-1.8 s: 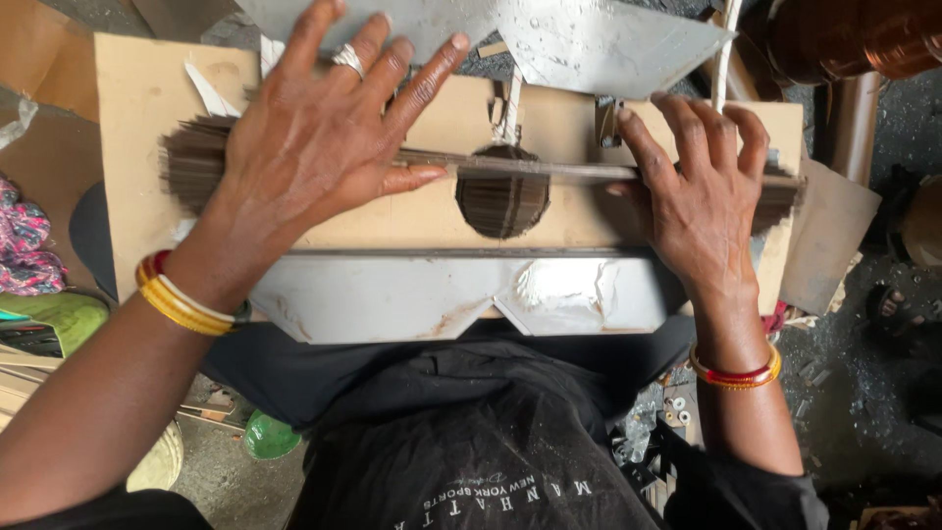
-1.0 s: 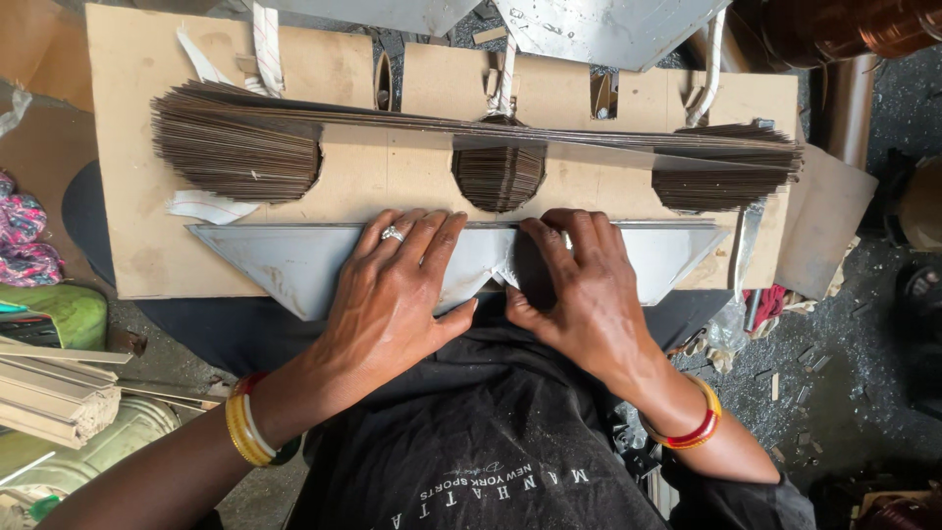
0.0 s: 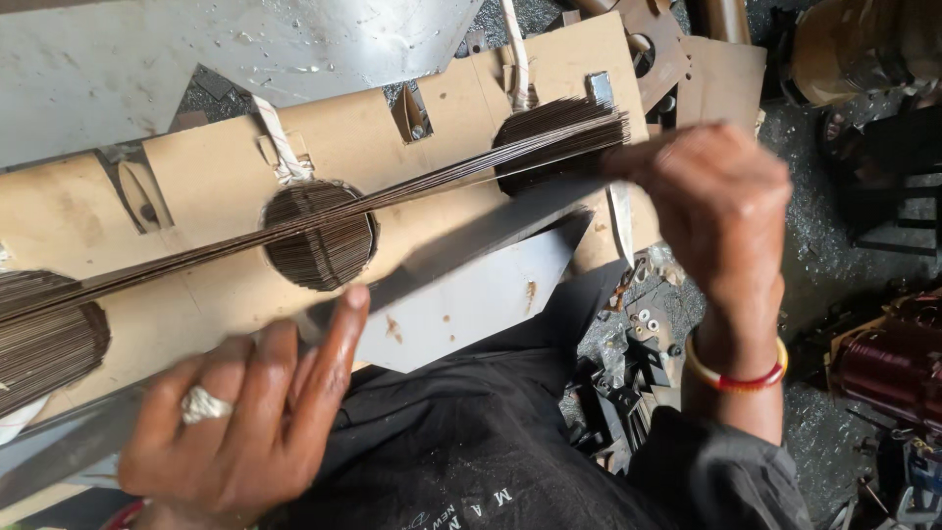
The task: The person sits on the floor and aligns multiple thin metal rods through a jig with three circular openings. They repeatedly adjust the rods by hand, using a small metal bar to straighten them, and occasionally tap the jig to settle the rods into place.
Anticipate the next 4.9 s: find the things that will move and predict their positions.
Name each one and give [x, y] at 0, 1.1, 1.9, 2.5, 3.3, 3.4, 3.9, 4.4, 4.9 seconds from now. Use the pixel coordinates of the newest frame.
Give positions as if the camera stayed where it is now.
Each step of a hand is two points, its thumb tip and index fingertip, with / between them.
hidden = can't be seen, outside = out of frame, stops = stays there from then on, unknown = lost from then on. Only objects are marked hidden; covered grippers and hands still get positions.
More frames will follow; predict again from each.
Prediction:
notched thin metal sheet: [353, 302] [389, 248] [396, 241] [319, 218] [294, 223] [283, 226] hidden hidden hidden
left hand: [306, 333]/[341, 294] [335, 259]/[377, 215] [363, 243]/[405, 196] [281, 224]/[277, 220] [267, 216]/[250, 193] [272, 218]/[210, 152] [268, 238]/[184, 124] [245, 244]/[168, 135] [245, 244]/[162, 125]
right hand: [630, 160]/[621, 161] [704, 115]/[687, 111] [694, 106]/[686, 96] [659, 97]/[638, 86] [607, 97]/[605, 83] [570, 132]/[584, 62] [522, 128]/[419, 168] [475, 157]/[380, 184] [459, 154]/[375, 184]

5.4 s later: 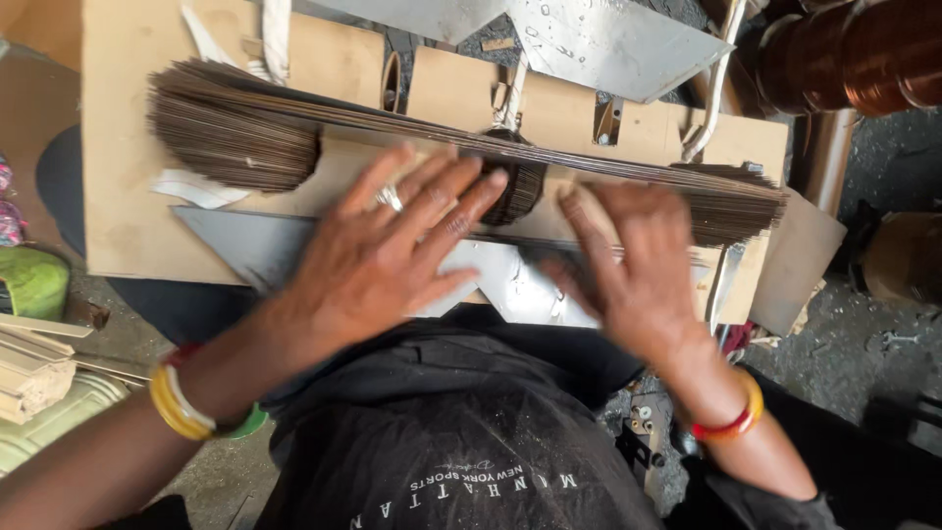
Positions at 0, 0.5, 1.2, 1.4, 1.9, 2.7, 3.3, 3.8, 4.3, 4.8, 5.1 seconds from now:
notched thin metal sheet: [483, 266] [477, 263] [496, 273] [481, 251] [474, 153] [484, 150] [485, 144] [491, 150] [490, 156] [482, 155] hidden
left hand: [479, 265]/[500, 169] [456, 310]/[451, 228] [469, 295]/[475, 266] [323, 225]/[335, 196] [103, 33]/[92, 33] [128, 101]/[111, 70] [196, 114]/[147, 40] [459, 131]/[450, 136] [458, 122]/[468, 98] [420, 158]/[451, 34] [442, 165]/[473, 31]
right hand: [532, 259]/[552, 190] [497, 309]/[525, 235] [557, 289]/[577, 268] [577, 279]/[596, 267] [548, 199]/[565, 187] [581, 158]/[606, 159] [583, 159]/[609, 165] [593, 162]/[608, 167] [578, 165]/[615, 134] [586, 181]/[592, 114] [590, 183]/[600, 119]

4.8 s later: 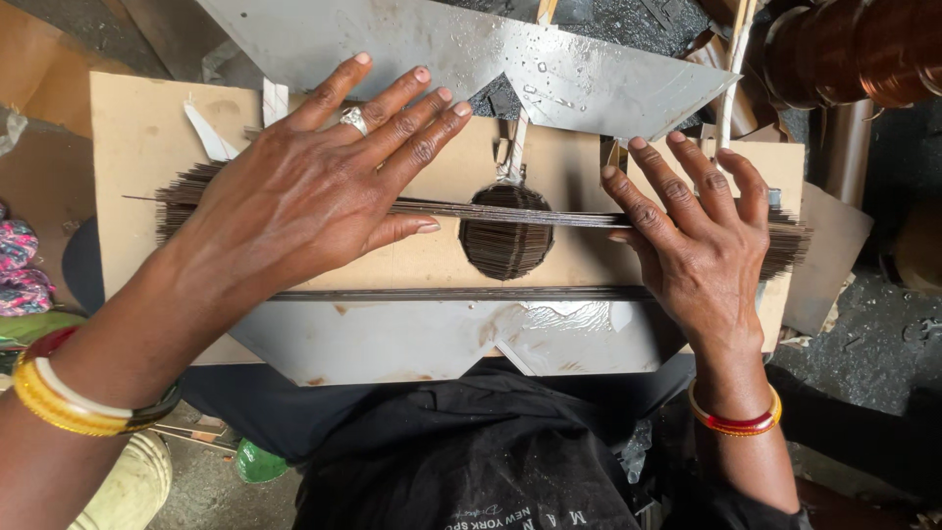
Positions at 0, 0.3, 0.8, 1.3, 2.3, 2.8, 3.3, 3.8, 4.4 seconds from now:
notched thin metal sheet: [493, 322] [493, 322] [493, 322] [493, 322] [493, 339] [522, 315] [564, 251] [574, 248] [562, 269]
left hand: [430, 235]/[452, 111] [453, 238]/[476, 106] [440, 233]/[468, 111] [479, 302]/[520, 208] [458, 373]/[457, 328] [488, 325]/[520, 303] [543, 248]/[582, 223] [589, 252]/[619, 216] [579, 262]/[624, 238]
right hand: [604, 232]/[605, 168] [608, 232]/[614, 171] [604, 239]/[618, 177] [578, 285]/[610, 224] [526, 378]/[557, 323] [800, 309]/[785, 310] [852, 249]/[865, 249] [866, 259]/[871, 251] [869, 254]/[868, 251]

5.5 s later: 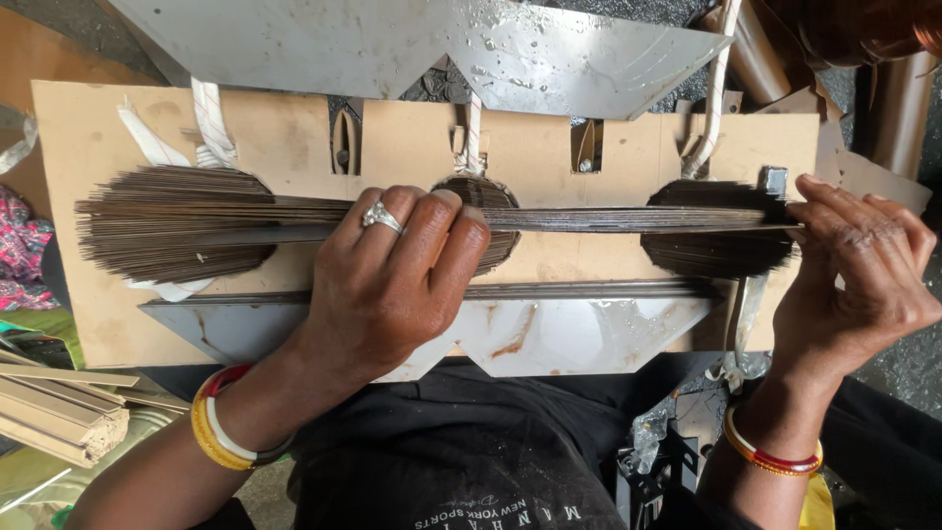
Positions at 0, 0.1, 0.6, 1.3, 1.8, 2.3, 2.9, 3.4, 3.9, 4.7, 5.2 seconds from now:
pointed metal bar tool: [755, 272] [755, 272] [755, 272] [755, 272] [750, 288] [787, 291] [678, 302] [676, 290] [642, 321] [632, 359] [598, 366]
right hand: [804, 236]/[789, 218] [806, 231]/[789, 215] [808, 228]/[790, 220] [816, 220]/[808, 223] [758, 287]/[794, 252] [787, 298]/[799, 291] [612, 285]/[646, 278] [599, 272]/[625, 265] [580, 291]/[582, 283] [571, 311]/[592, 310] [542, 324]/[553, 321]

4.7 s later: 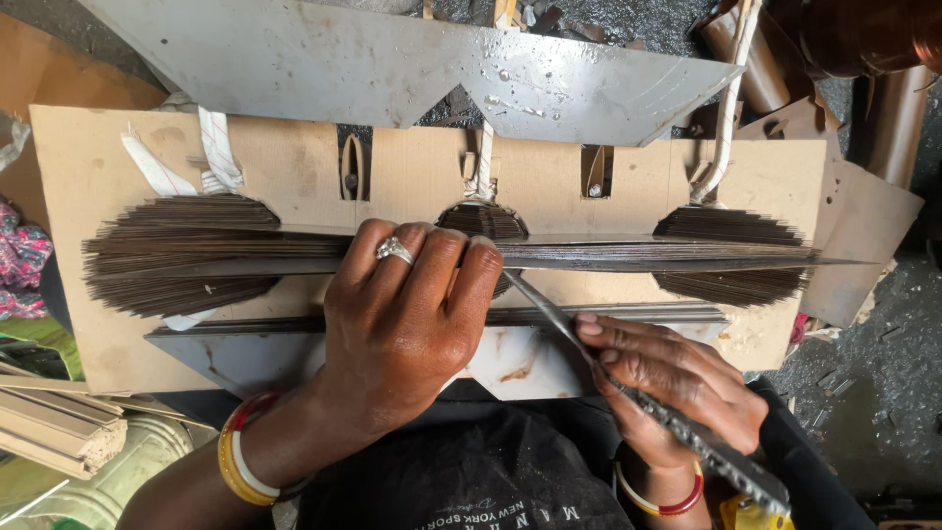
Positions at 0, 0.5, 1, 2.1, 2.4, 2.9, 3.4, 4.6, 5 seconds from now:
pointed metal bar tool: [648, 402] [613, 405] [673, 359] [702, 337] [689, 322] [687, 321] [671, 328] [610, 310] [821, 346]
right hand: [585, 347]/[606, 347] [554, 356]/[566, 355] [599, 329]/[605, 321] [639, 318]/[666, 307] [621, 306]/[643, 299] [620, 304]/[641, 298] [615, 314]/[624, 308] [566, 294]/[570, 280] [749, 328]/[801, 327]

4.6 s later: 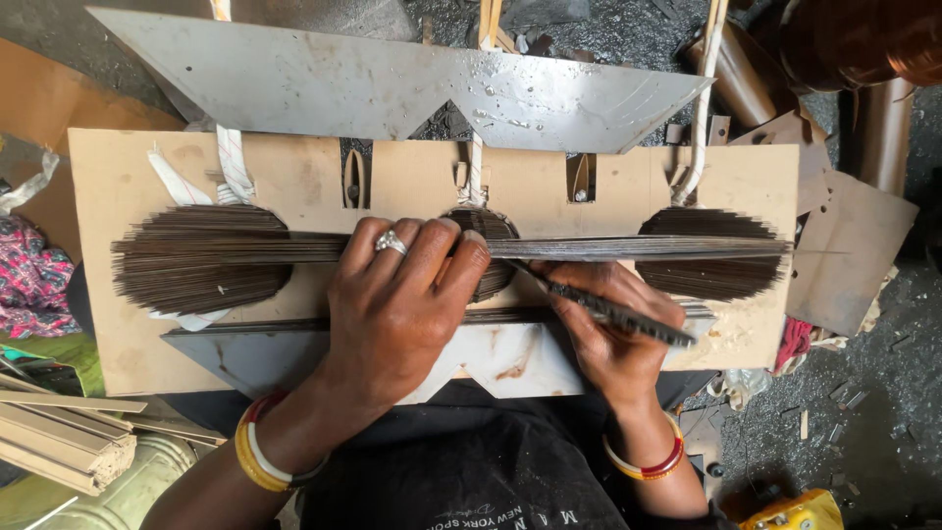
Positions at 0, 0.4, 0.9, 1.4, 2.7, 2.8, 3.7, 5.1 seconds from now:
notched thin metal sheet: [464, 347] [464, 347] [464, 347] [464, 347] [464, 347] [464, 347] [465, 352] [483, 356]
pointed metal bar tool: [601, 306] [800, 329] [741, 305] [705, 363] stops
left hand: [465, 257]/[466, 247] [459, 253]/[466, 244] [459, 254]/[477, 236] [439, 256]/[420, 168] [419, 247]/[423, 172] [418, 248]/[426, 173] [453, 389]/[432, 323] [463, 393]/[452, 340]
right hand: [557, 291]/[560, 276] [730, 315]/[777, 310] [756, 312]/[783, 258] [638, 280]/[623, 189] [607, 237]/[537, 229] [597, 234]/[532, 225] [488, 395]/[494, 320] [481, 399]/[522, 335]

